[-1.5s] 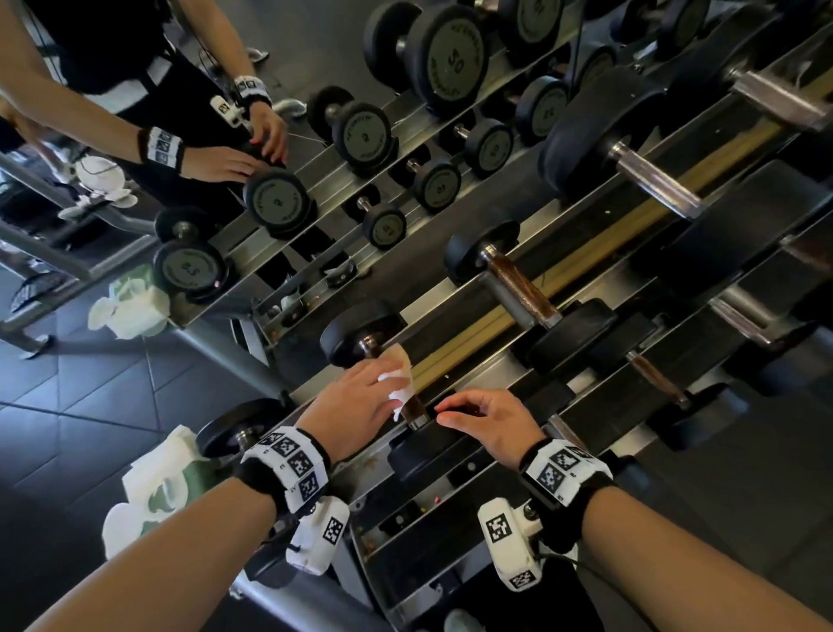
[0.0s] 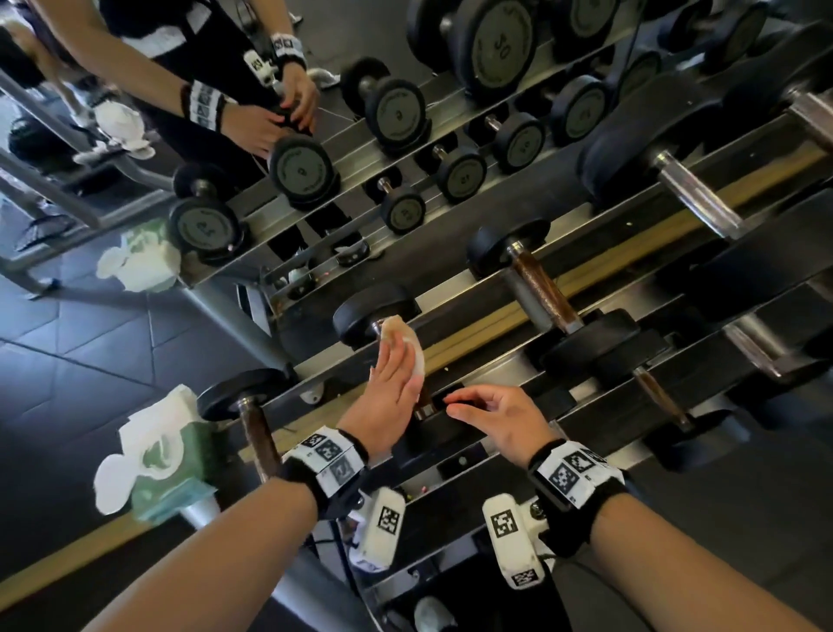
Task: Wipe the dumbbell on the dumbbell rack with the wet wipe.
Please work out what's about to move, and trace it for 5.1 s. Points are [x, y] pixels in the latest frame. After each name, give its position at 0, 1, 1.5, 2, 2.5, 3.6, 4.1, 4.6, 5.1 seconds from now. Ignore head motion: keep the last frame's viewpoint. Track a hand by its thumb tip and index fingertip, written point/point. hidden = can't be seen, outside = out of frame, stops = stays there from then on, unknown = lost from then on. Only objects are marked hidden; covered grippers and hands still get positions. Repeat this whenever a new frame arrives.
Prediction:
white wet wipe: [405, 345] [387, 347] [387, 384] [379, 356] [375, 386] [390, 402] [422, 351] [420, 354] [414, 347]
left hand: [418, 380]/[409, 344] [411, 358]/[376, 327] [374, 378]/[384, 369] [389, 357]/[374, 334] [361, 370]/[363, 358] [380, 393]/[400, 375] [393, 366]/[425, 347] [385, 371]/[422, 355] [378, 372]/[421, 348]

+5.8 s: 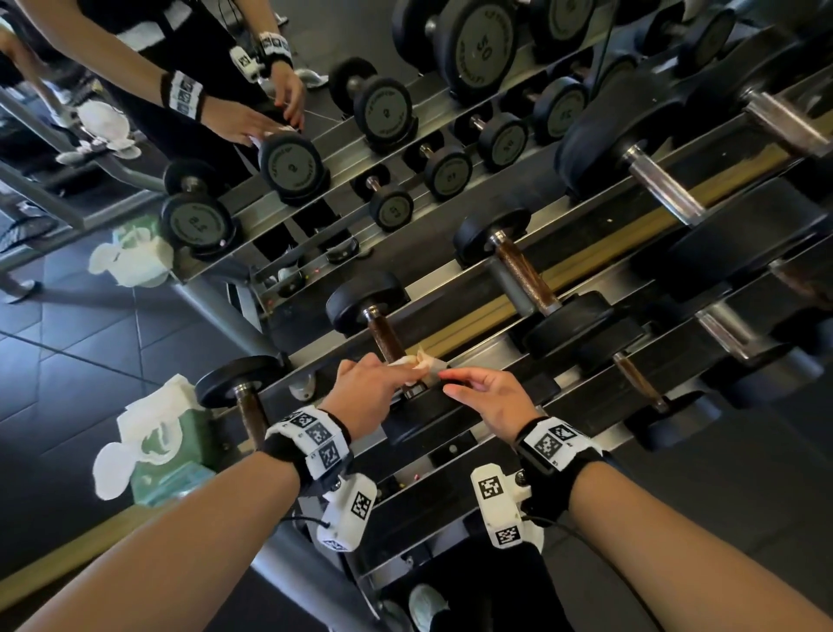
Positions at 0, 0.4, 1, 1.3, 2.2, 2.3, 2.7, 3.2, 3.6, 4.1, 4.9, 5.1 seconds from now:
white wet wipe: [423, 367] [416, 364] [476, 281] [491, 269] [497, 267] [502, 266] [531, 293] [520, 268] [536, 277] [556, 281] [529, 248] [561, 287]
left hand: [385, 384]/[427, 360] [396, 358]/[415, 339] [465, 271]/[469, 264] [486, 261]/[479, 249] [493, 258]/[494, 243] [498, 257]/[500, 241] [523, 312]/[541, 298] [526, 295]/[537, 271] [522, 284]/[541, 258] [527, 315]/[563, 288] [507, 279]/[534, 245] [529, 318]/[571, 290]
right hand: [447, 392]/[439, 376] [471, 375]/[458, 361] [569, 292]/[558, 282] [578, 307]/[572, 288] [577, 307]/[574, 292] [576, 308]/[575, 292] [577, 307]/[576, 292] [577, 307]/[578, 288] stops

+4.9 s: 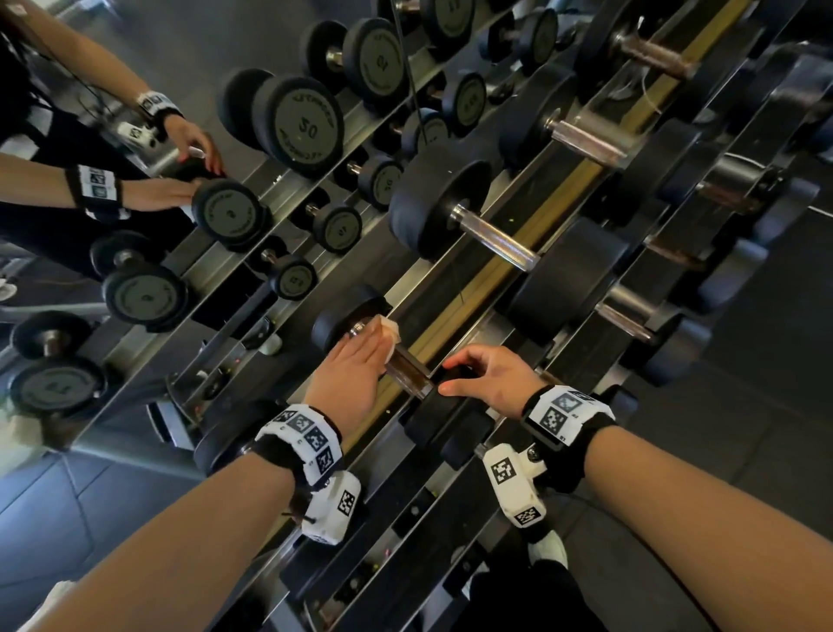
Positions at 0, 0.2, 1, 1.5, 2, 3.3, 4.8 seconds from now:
white wet wipe: [387, 335] [427, 368] [425, 367] [418, 360] [414, 360] [368, 356] [408, 370]
left hand: [373, 374]/[390, 330] [404, 409]/[436, 368] [401, 398]/[434, 370] [391, 404]/[415, 365] [397, 401]/[408, 368] [363, 353]/[360, 350] [420, 420]/[434, 373]

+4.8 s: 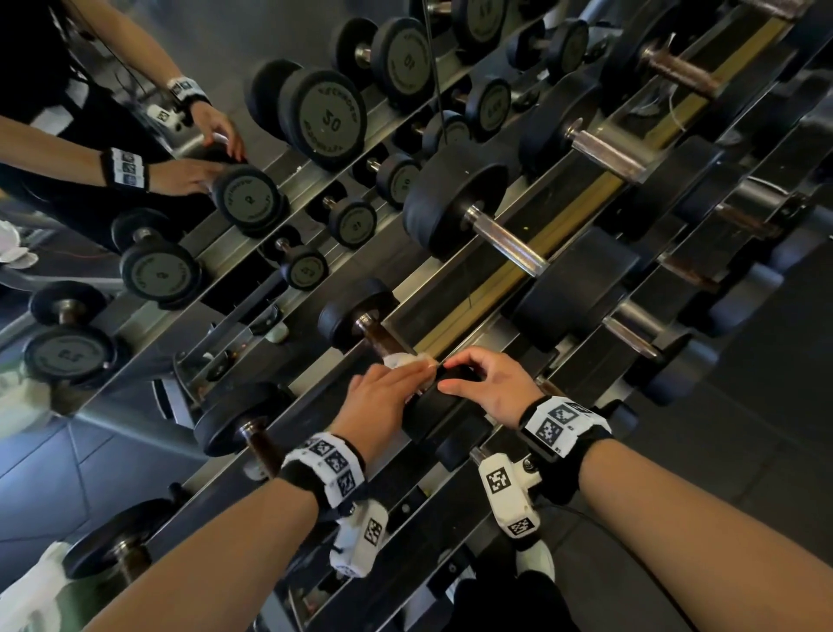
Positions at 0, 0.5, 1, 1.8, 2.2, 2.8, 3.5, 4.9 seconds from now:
white wet wipe: [410, 365] [413, 377] [407, 362] [382, 364] [392, 380] [400, 390] [396, 390] [412, 338]
left hand: [418, 415]/[436, 370] [391, 400]/[434, 368] [391, 408]/[415, 364] [370, 347]/[359, 335] [396, 382]/[387, 362] [405, 391]/[414, 378] [399, 400]/[407, 388] [411, 331]/[420, 325]
right hand: [440, 387]/[443, 370] [439, 386]/[444, 370] [442, 386]/[444, 368] [442, 386]/[444, 368] [442, 386]/[444, 367] [442, 386]/[444, 369] [442, 385]/[444, 368] [465, 301]/[459, 284]

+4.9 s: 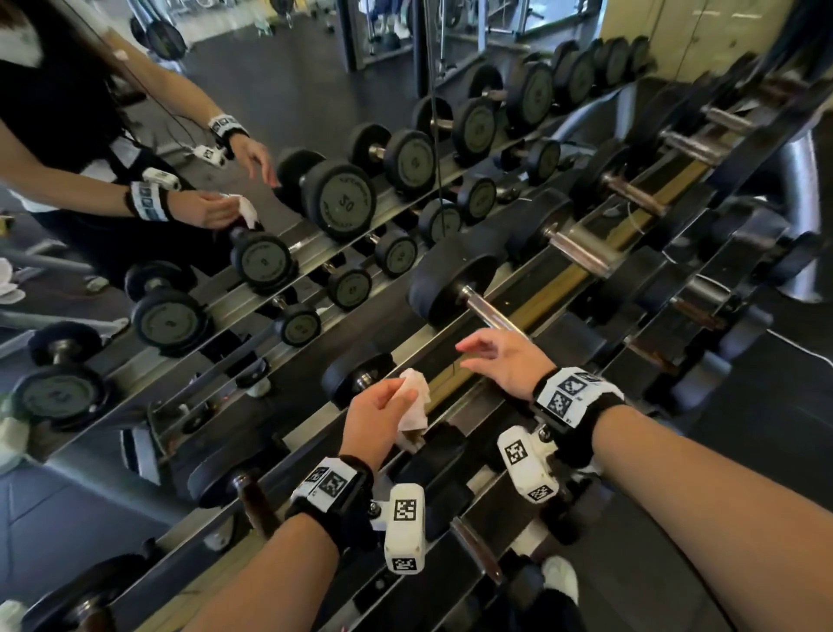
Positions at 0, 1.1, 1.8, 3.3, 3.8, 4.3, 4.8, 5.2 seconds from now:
white wet wipe: [413, 399] [476, 315] [508, 345] [519, 316] [509, 323] [500, 328] [503, 338] [494, 330]
left hand: [412, 392]/[420, 387] [477, 302]/[470, 298] [506, 344]/[518, 330] [493, 343]/[528, 318] [483, 337]/[519, 307] [506, 325]/[511, 317] [503, 329]/[517, 323] [489, 324]/[505, 306]
right hand: [460, 368]/[455, 353] [546, 324]/[543, 314] [547, 321]/[539, 315] [558, 326]/[557, 300] [560, 325]/[556, 302] [559, 327]/[565, 302] [564, 325]/[569, 307] [571, 321]/[569, 305]

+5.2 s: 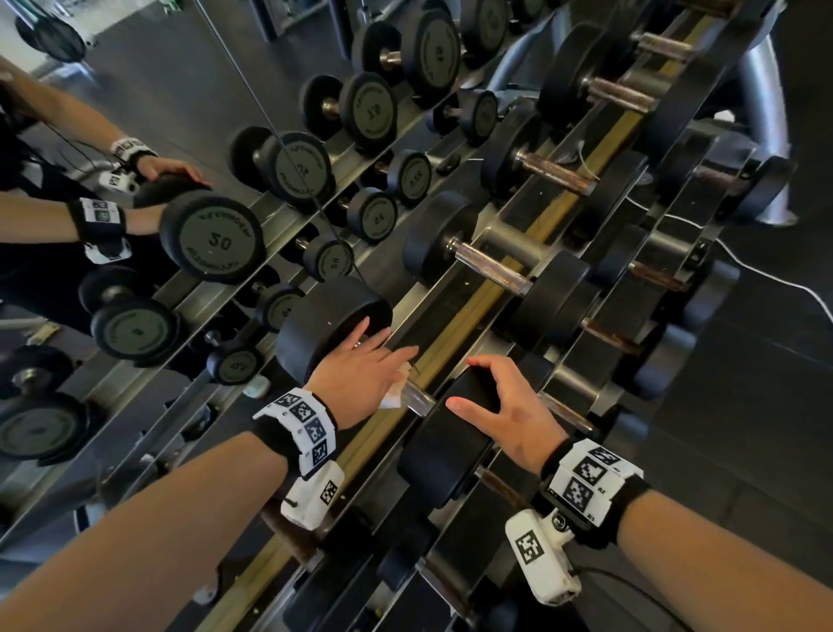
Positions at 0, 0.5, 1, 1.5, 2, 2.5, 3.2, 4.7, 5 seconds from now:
white wet wipe: [396, 388] [394, 380] [401, 376] [407, 372] [430, 391] [410, 371] [411, 372] [382, 393] [395, 404]
left hand: [387, 383]/[407, 354] [399, 382]/[397, 361] [395, 375]/[405, 363] [402, 381]/[410, 345] [409, 400]/[428, 385] [384, 387]/[408, 369] [399, 422]/[422, 389] [374, 386]/[372, 367] [405, 402]/[406, 392]

